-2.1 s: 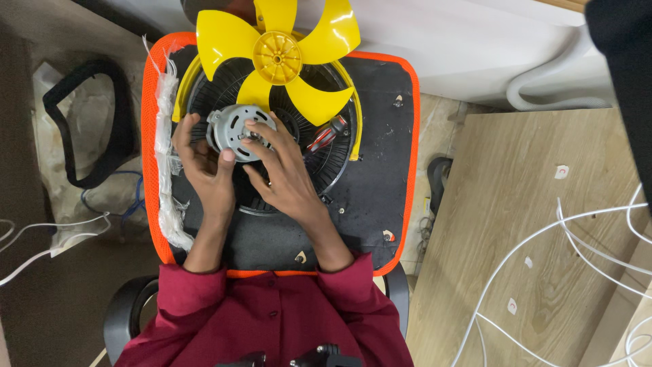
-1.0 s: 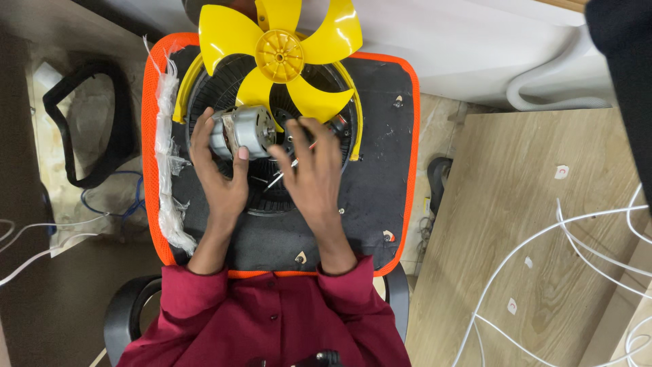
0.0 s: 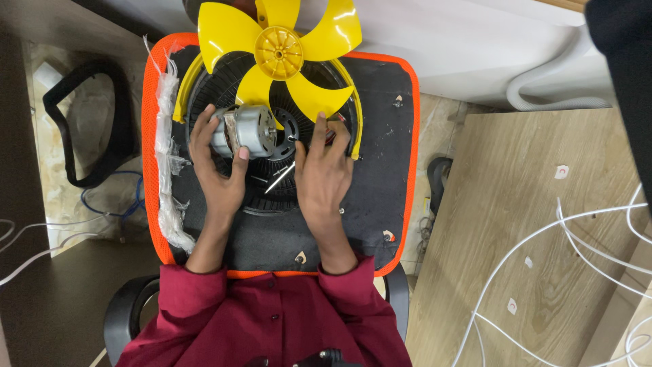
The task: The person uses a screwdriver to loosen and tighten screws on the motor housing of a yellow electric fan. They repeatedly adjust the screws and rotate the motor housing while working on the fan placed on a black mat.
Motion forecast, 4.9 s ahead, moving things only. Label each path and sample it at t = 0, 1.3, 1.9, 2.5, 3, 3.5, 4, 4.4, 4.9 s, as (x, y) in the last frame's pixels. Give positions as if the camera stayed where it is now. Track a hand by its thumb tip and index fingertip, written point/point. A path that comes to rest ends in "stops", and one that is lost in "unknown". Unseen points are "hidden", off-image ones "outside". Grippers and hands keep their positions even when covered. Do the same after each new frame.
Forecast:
red and black screwdriver: (293, 166) (324, 130) (315, 124) (304, 117) (304, 122) stops
left hand: (247, 147)/(217, 118) (247, 155)/(221, 114) (246, 155)/(221, 113) (243, 153)/(213, 112) (243, 157)/(210, 113) (240, 157)/(206, 114) (243, 156)/(213, 115) (242, 157)/(203, 114) (242, 155)/(208, 113)
right hand: (299, 144)/(326, 115) (339, 139)/(395, 128) (333, 131)/(389, 118) (338, 121)/(378, 100) (346, 130)/(382, 104) (341, 131)/(380, 107) (344, 132)/(384, 108) stops

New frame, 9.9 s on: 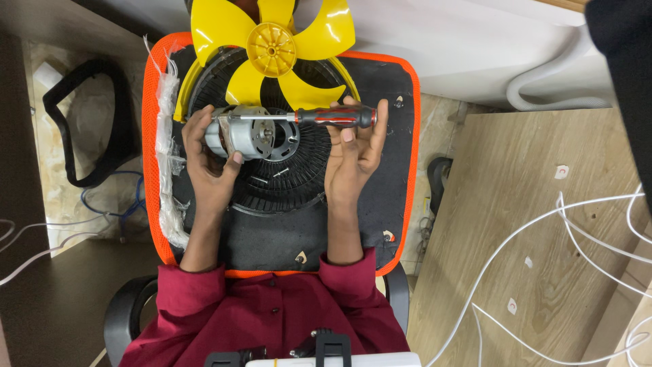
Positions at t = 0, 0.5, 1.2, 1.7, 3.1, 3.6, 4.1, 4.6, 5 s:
red and black screwdriver: (306, 117) (307, 116) (307, 117) (307, 118) (295, 130) (304, 127) stops
left hand: (242, 154)/(210, 114) (243, 153)/(210, 113) (242, 154)/(202, 110) (242, 154)/(213, 113) (244, 152)/(192, 111) (251, 156)/(209, 111) (222, 140)/(223, 125) (222, 132)/(222, 126) (225, 138)/(223, 131)
right hand: (344, 131)/(382, 103) (343, 126)/(382, 99) (344, 130)/(383, 103) (344, 127)/(381, 103) (285, 132)/(304, 105) (240, 177)/(263, 112) (255, 169)/(240, 128) (255, 167)/(236, 131) (255, 165)/(233, 134)

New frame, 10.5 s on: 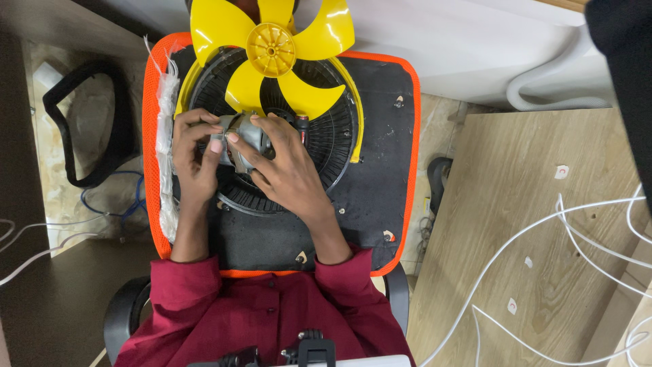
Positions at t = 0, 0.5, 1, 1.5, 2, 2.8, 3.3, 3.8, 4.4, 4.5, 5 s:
left hand: (219, 140)/(219, 132) (221, 131)/(220, 129) (221, 133)/(222, 129) (220, 136)/(219, 128) (218, 137)/(220, 129) (221, 132)/(221, 126) (218, 137)/(218, 131) (223, 137)/(222, 130) (221, 132)/(220, 126) stops

